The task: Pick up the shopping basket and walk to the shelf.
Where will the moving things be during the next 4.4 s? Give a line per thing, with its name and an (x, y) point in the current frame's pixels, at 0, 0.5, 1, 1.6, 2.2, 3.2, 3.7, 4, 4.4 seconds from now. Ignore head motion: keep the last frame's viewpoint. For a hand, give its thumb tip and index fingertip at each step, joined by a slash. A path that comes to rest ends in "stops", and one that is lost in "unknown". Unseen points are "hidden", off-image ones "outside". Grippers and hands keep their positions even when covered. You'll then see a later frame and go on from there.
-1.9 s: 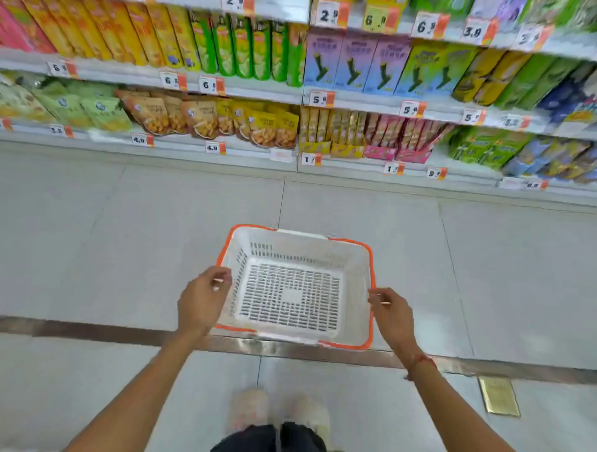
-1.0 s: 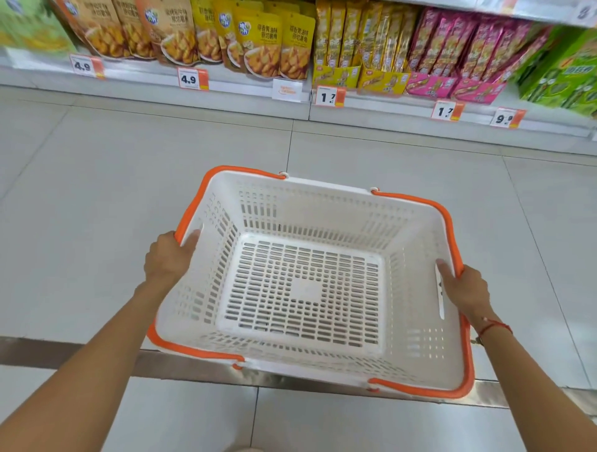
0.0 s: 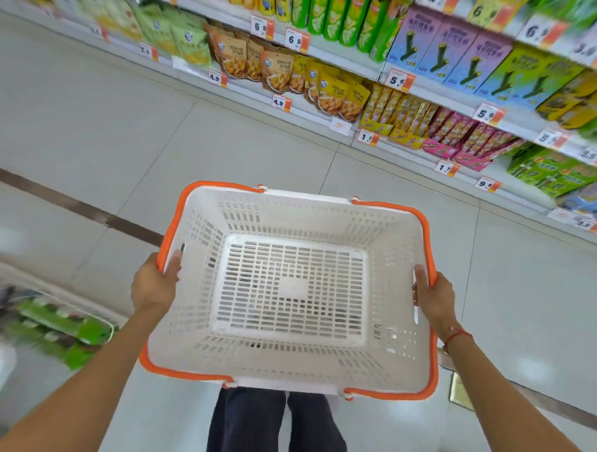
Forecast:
white shopping basket with orange handles: (293, 288) (231, 450) outside outside hidden hidden hidden hidden hidden
left hand: (177, 249)/(174, 264) outside outside unknown
right hand: (418, 266)/(416, 283) (361, 298)/(370, 318) outside outside unknown

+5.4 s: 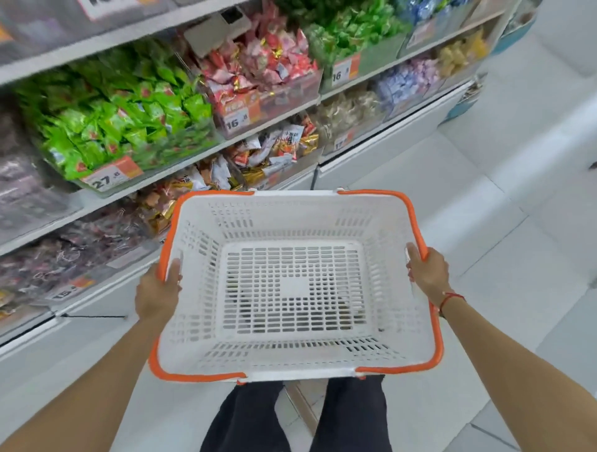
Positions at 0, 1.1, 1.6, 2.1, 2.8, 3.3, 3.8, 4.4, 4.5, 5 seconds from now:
white shopping basket with orange handles: (295, 286) (286, 250) (273, 249) (272, 259) (274, 261) (273, 263) (252, 278) (251, 282) (250, 281) (263, 273)
left hand: (176, 256)/(178, 278) (217, 279)/(222, 288) (213, 276)/(216, 284) (216, 279)/(218, 286) (214, 279)/(217, 287) (211, 280)/(214, 289) (185, 301)/(186, 311) (184, 308)/(182, 315) (181, 310)/(179, 317) (190, 305)/(183, 311)
right hand: (410, 244)/(409, 262) (334, 200)/(338, 209) (316, 202)/(321, 209) (308, 215)/(313, 221) (308, 214)/(314, 218) (307, 215)/(311, 217) (281, 228)/(287, 228) (288, 229)/(294, 228) (288, 228)/(293, 226) (307, 218)/(311, 218)

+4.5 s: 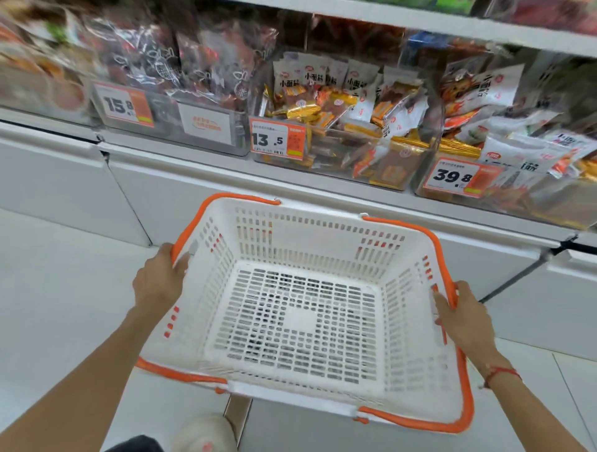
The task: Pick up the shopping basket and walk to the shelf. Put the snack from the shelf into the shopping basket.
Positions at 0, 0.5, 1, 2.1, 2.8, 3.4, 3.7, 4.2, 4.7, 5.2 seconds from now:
white shopping basket with orange handles: (302, 313) (345, 312) (421, 300) outside (579, 405) (593, 413) (536, 389) (535, 379) (468, 262) (468, 262)
left hand: (183, 252)/(173, 260) (192, 234)/(176, 236) (238, 180)/(215, 178) (505, 309)/(473, 309) (433, 316)/(415, 302) (427, 332)/(391, 293) (391, 328)/(376, 320) (398, 318)/(386, 307) (431, 303)/(399, 284) (378, 166)/(380, 150)
right hand: (436, 290)/(446, 297) (520, 286)/(526, 294) outside outside outside outside outside outside outside (516, 167)/(516, 138)

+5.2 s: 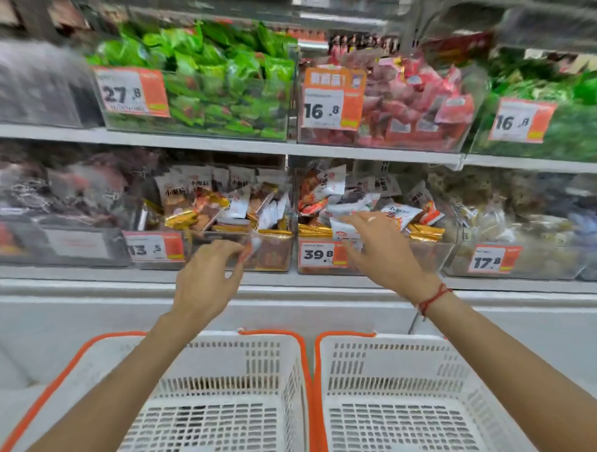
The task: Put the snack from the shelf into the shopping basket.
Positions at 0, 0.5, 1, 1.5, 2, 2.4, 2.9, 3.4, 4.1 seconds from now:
brown and gold snack packet: hidden (180, 209) (199, 209) (158, 181) (139, 372) hidden hidden hidden (91, 445)
white and orange snack packets: hidden hidden (251, 204) (254, 186) (225, 375) (213, 387) stops
bunch of brown and gold snack packets: hidden hidden hidden hidden hidden hidden (181, 220) (181, 210) (143, 319)
bunch of brown and gold snack packets: hidden hidden hidden hidden hidden hidden (233, 224) (222, 224) (218, 330)
left hand: (240, 261)/(242, 245) (229, 231)/(223, 218) (227, 211)/(216, 196) (176, 175)/(173, 158) (167, 323)/(170, 294) (205, 218)/(203, 201) (190, 230)/(172, 210) (183, 208)/(188, 196) (157, 309)/(172, 293)
right hand: (347, 244)/(341, 222) (257, 217)/(248, 189) (253, 217)/(228, 188) (258, 193)/(244, 173) (205, 368)/(212, 349) (254, 223)/(238, 203) (227, 235)/(208, 216) (229, 225)/(227, 218) (209, 329)/(204, 302)

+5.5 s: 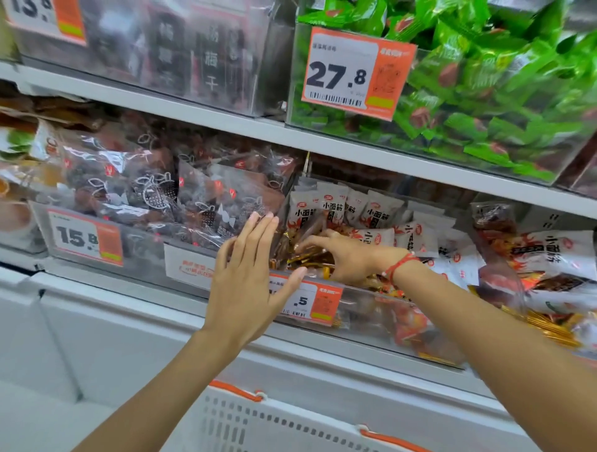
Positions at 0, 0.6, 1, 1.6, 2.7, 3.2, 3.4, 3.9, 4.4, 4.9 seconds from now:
bunch of brown and gold snack packets: (312, 247) (340, 247) (385, 262) hidden hidden hidden hidden hidden hidden hidden
bunch of brown and gold snack packets: hidden hidden hidden (378, 254) (365, 419) hidden hidden hidden hidden hidden
bunch of white and orange snack packets: hidden hidden hidden hidden hidden (397, 273) (392, 252) (369, 250) (365, 233) (415, 272)
bunch of white and orange snack packets: hidden hidden hidden hidden hidden (437, 277) (437, 277) (408, 261) (398, 264) (490, 288)
left hand: (300, 265)/(271, 221) (299, 267)/(270, 221) (301, 269)/(269, 218) (298, 268)/(267, 220) (300, 271)/(271, 221) (369, 225)/(378, 209) (390, 274)/(384, 226) (373, 270)/(357, 248) (356, 232)/(371, 212) (372, 264)/(384, 203)
right hand: (314, 281)/(295, 248) (363, 258)/(340, 229) (431, 252)/(383, 240) (375, 262)/(374, 241) (366, 418)/(355, 385) (465, 276)/(458, 246) (461, 278)/(452, 256) (407, 280)/(408, 228) (405, 282)/(409, 261) (516, 287)/(500, 247)

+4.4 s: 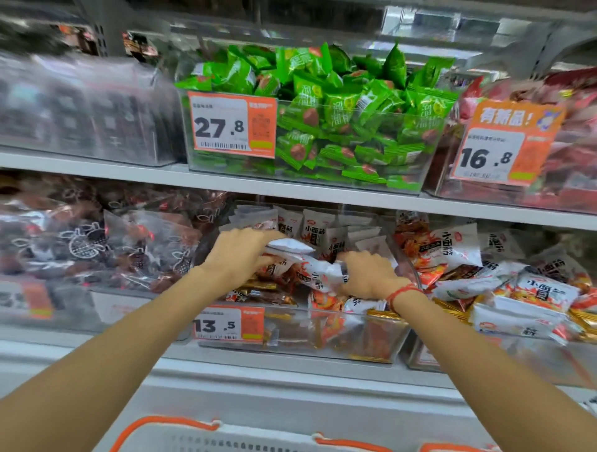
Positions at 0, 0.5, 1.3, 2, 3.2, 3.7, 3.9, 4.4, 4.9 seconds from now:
bunch of white and orange snack packets: (280, 253) (228, 297) outside outside outside outside hidden hidden hidden
bunch of white and orange snack packets: (324, 275) (344, 293) outside outside outside hidden hidden hidden hidden
bunch of white and orange snack packets: (250, 222) (250, 222) (250, 222) (260, 239) (209, 420) outside stops
bunch of white and orange snack packets: hidden hidden (370, 282) (337, 246) (335, 396) outside stops
left hand: (278, 252)/(291, 232) (235, 289)/(242, 237) (242, 407)/(249, 375) (251, 247)/(248, 209) (186, 357)/(197, 335) (248, 427)/(246, 389) (229, 326)/(234, 296) (264, 314)/(257, 293) (257, 340)/(252, 318)
right hand: (332, 290)/(337, 271) (387, 286)/(366, 254) (345, 445)/(329, 423) (346, 249)/(321, 217) (365, 410)/(345, 357) outside/(311, 428) (343, 343)/(339, 316) (334, 318)/(330, 311) (340, 340)/(330, 330)

